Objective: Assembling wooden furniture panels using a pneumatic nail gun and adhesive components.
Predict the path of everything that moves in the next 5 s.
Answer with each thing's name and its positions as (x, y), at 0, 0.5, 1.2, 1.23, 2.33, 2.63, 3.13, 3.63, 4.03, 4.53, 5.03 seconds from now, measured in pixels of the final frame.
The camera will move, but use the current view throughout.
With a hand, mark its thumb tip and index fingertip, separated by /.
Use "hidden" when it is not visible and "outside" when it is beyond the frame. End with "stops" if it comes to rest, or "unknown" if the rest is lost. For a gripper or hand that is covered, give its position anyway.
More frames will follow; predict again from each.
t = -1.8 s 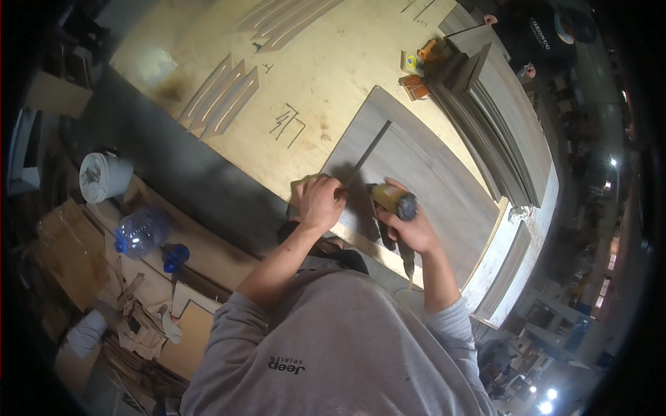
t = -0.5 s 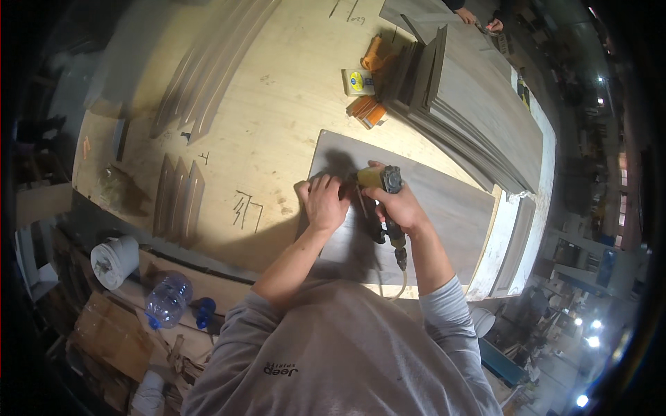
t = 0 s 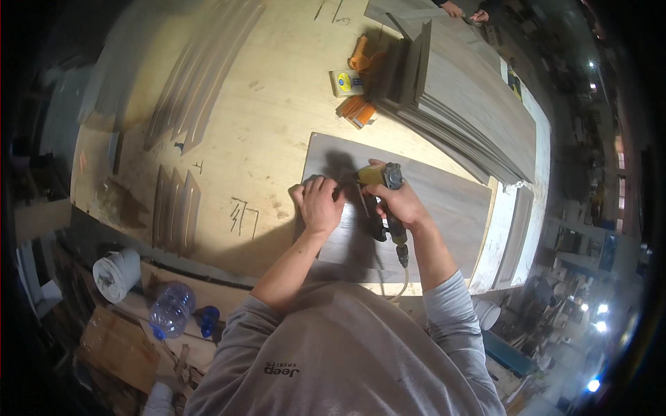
yellow pneumatic nail gun: (381, 189) (376, 185) (446, 273) (452, 272) (490, 228) (488, 235) (487, 234) (492, 245) (470, 275) (453, 251) (435, 243)
left hand: (345, 190)/(336, 189) (342, 189)/(332, 188) (307, 260)/(310, 235) (304, 260)/(306, 236) (292, 256)/(293, 232) (293, 256)/(296, 232) (292, 258)/(296, 232) (323, 243)/(330, 222) (399, 201)/(396, 181) (398, 229)/(393, 215) (394, 230)/(395, 215)
right hand: (368, 189)/(370, 164) (364, 187)/(366, 161) (438, 278)/(443, 255) (446, 274)/(450, 253) (488, 229)/(485, 209) (487, 236)/(484, 217) (484, 238)/(482, 218) (489, 246)/(490, 226) (465, 281)/(467, 258) (446, 258)/(451, 232) (428, 250)/(429, 225)

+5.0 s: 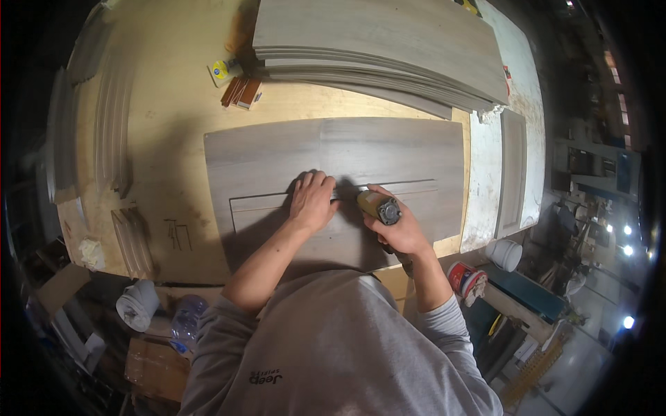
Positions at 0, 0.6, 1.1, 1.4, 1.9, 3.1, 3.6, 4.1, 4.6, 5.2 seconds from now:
yellow pneumatic nail gun: (380, 211) (381, 210) (397, 262) (389, 284) (379, 288) (419, 279) (456, 243) (454, 237) (445, 249) (250, 242)
left hand: (335, 203)/(331, 187) (338, 203)/(332, 186) (337, 200)/(331, 184) (336, 187)/(336, 167) (334, 259)/(348, 230) (307, 257)/(307, 229) (226, 220)/(224, 222) (222, 216)/(218, 221) (237, 222)/(233, 224) (254, 229)/(247, 230)
right hand: (368, 223)/(369, 190) (369, 219)/(371, 187) (382, 271)/(391, 237) (374, 292)/(387, 260) (362, 294)/(372, 260) (407, 279)/(418, 251) (447, 241)/(449, 219) (446, 236)/(447, 213) (444, 240)/(451, 219) (253, 246)/(250, 209)

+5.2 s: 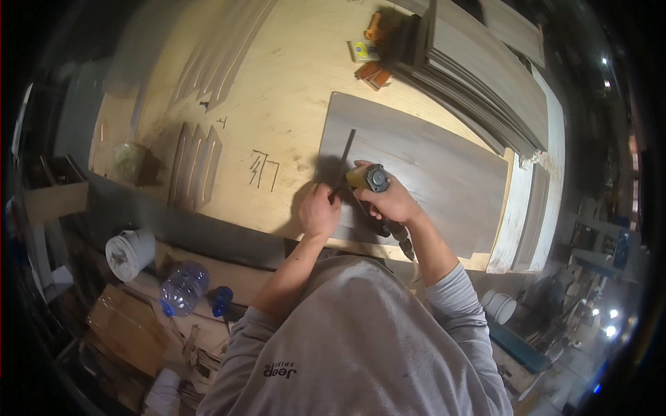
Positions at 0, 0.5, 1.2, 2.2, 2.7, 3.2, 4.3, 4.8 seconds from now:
yellow pneumatic nail gun: (369, 187) (371, 187) (424, 198) (506, 213) stops
grey framed cabinet door panel: (408, 201) (408, 201) (408, 201) (410, 199) (446, 222) (442, 240) (459, 225) (459, 226)
left hand: (338, 194)/(330, 193) (340, 194)/(332, 193) (337, 191)/(331, 190) (329, 147)/(322, 149) (337, 185)/(332, 185) (298, 214)/(301, 203) (330, 188)/(317, 177) (311, 189)/(302, 186)
right hand: (359, 197)/(358, 168) (359, 196)/(359, 167) (412, 211)/(420, 177) (466, 206)/(475, 199) (515, 239)/(508, 236) (509, 257)/(501, 250) (509, 243)/(505, 230) (509, 249)/(513, 243)

